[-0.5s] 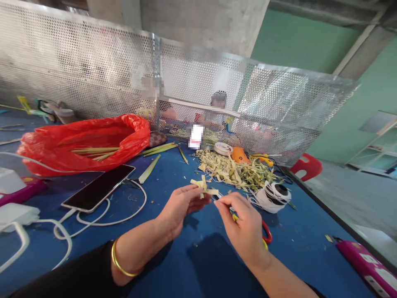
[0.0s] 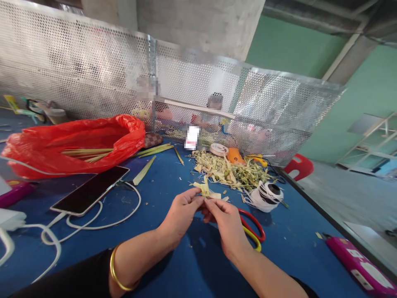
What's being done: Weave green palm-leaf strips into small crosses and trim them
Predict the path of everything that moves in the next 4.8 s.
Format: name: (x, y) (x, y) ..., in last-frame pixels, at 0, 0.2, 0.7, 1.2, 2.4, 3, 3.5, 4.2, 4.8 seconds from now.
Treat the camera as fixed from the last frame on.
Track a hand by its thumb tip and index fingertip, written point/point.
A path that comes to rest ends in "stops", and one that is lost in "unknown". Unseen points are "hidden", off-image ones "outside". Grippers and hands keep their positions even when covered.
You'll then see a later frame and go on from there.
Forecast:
woven palm-leaf cross: (205, 192) (203, 192) (203, 193) (199, 191) (204, 214) (210, 223) (207, 224) (203, 199) (206, 201)
left hand: (209, 197)/(211, 198) (209, 197)/(210, 196) (206, 196)/(208, 198) (203, 193)/(203, 188) (209, 213)/(212, 213) (218, 221)/(211, 231) (217, 215)/(209, 227) (204, 187)/(205, 204) (212, 202)/(206, 208)
right hand: (204, 199)/(200, 207) (205, 203)/(204, 215) (201, 203)/(200, 217) (205, 200)/(205, 215) (212, 198)/(210, 197) (209, 203)/(212, 208) (208, 201)/(210, 210) (218, 197)/(218, 209) (210, 209)/(210, 222)

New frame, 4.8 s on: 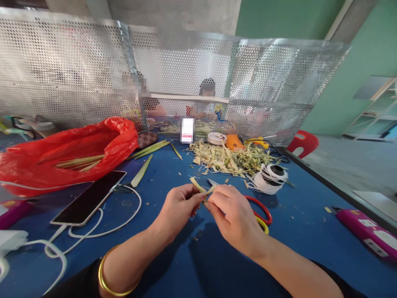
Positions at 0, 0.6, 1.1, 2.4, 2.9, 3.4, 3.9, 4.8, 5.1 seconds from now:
woven palm-leaf cross: (205, 195) (207, 205) (207, 198) (199, 189) (196, 182) (202, 190) (203, 193) (209, 216) (211, 219)
left hand: (210, 194)/(207, 201) (215, 200)/(215, 211) (213, 196)/(213, 198) (203, 193)/(204, 186) (200, 183)/(197, 179) (208, 192)/(208, 191) (207, 191)/(207, 192) (217, 212)/(214, 222) (217, 217)/(213, 228)
right hand: (210, 202)/(211, 215) (211, 190)/(219, 202) (221, 178)/(216, 182) (201, 206)/(205, 216) (214, 189)/(211, 201) (206, 196)/(209, 210) (208, 203)/(213, 219) (209, 198)/(213, 203) (208, 197)/(212, 203)

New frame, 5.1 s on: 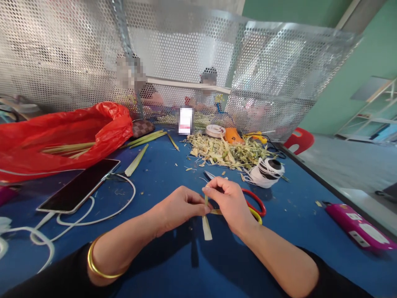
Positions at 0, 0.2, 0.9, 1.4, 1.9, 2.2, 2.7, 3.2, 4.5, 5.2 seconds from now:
woven palm-leaf cross: (206, 210) (209, 196) (205, 189) (208, 207) (207, 206) (196, 179) (198, 186) (198, 185) (201, 192) (199, 186)
left hand: (212, 209)/(208, 219) (212, 189)/(209, 206) (206, 191)/(203, 186) (210, 202)/(209, 208) (214, 202)/(207, 210) (194, 176)/(193, 180) (201, 186)/(204, 187) (196, 184)/(197, 183) (206, 189)/(208, 193) (200, 175)/(207, 184)
right hand: (204, 188)/(208, 195) (217, 171)/(212, 177) (215, 177)/(214, 178) (205, 189)/(205, 194) (207, 183)/(206, 188) (211, 176)/(206, 180) (203, 193)/(210, 203) (203, 193)/(207, 201) (211, 182)/(206, 180) (212, 176)/(208, 180)

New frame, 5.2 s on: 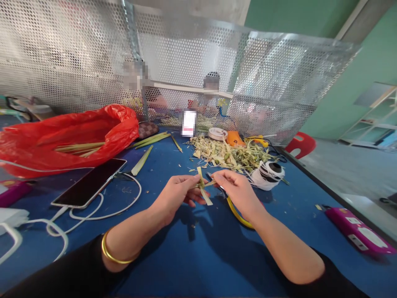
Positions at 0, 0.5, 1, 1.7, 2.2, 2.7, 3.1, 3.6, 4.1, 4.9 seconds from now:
woven palm-leaf cross: (202, 185) (205, 186) (210, 184) (209, 183) (208, 183) (210, 186) (211, 184) (211, 181) (204, 189) (210, 191)
left hand: (204, 175)/(209, 184) (210, 180)/(210, 187) (206, 174)/(218, 179) (204, 181)/(204, 192) (205, 185)/(203, 188) (206, 187)/(204, 190) (207, 183)/(204, 189) (206, 180)/(204, 184) (209, 186)/(209, 192) (211, 189)/(208, 199)
right hand: (215, 176)/(211, 180) (213, 180)/(213, 187) (209, 185)/(205, 178) (208, 184)/(206, 177) (207, 185)/(205, 178) (206, 185)/(207, 190) (208, 183)/(207, 187) (207, 184)/(204, 186) (208, 181)/(212, 189) (211, 179)/(214, 190)

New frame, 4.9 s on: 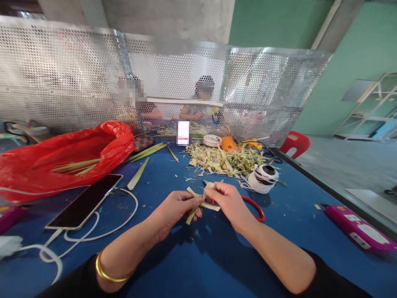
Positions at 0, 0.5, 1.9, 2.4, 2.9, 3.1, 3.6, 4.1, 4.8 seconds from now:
woven palm-leaf cross: (202, 202) (206, 217) (195, 191) (188, 212) stops
short folded palm-leaf strip: (172, 153) (172, 153) (172, 153) (172, 153) (172, 153) (172, 153) (172, 153) (177, 154) (204, 165)
left hand: (206, 198)/(204, 209) (215, 214)/(206, 227) (193, 195)/(198, 190) (175, 205)/(187, 188) (151, 179)/(154, 171) (144, 178)/(141, 178) (169, 161)/(169, 164) (181, 152)/(178, 151) (206, 165)/(206, 173)
right hand: (205, 188)/(209, 199) (201, 197)/(204, 203) (217, 193)/(207, 188) unknown

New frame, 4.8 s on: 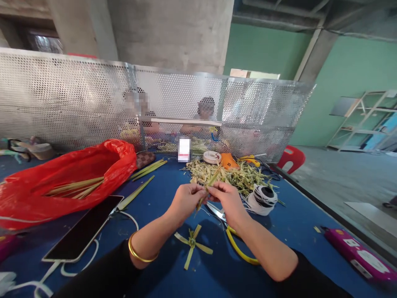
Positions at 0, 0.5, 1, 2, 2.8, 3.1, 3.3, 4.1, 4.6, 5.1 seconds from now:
short folded palm-leaf strip: (208, 189) (209, 190) (215, 183) (218, 183) (218, 183) (215, 190) (212, 190) (213, 185) (218, 181) (209, 187)
left hand: (210, 190)/(209, 197) (216, 198)/(207, 199) unknown
right hand: (208, 187)/(213, 194) (210, 188)/(217, 196) (211, 185)/(216, 194) (211, 186)/(214, 192) (217, 179)/(222, 186) unknown

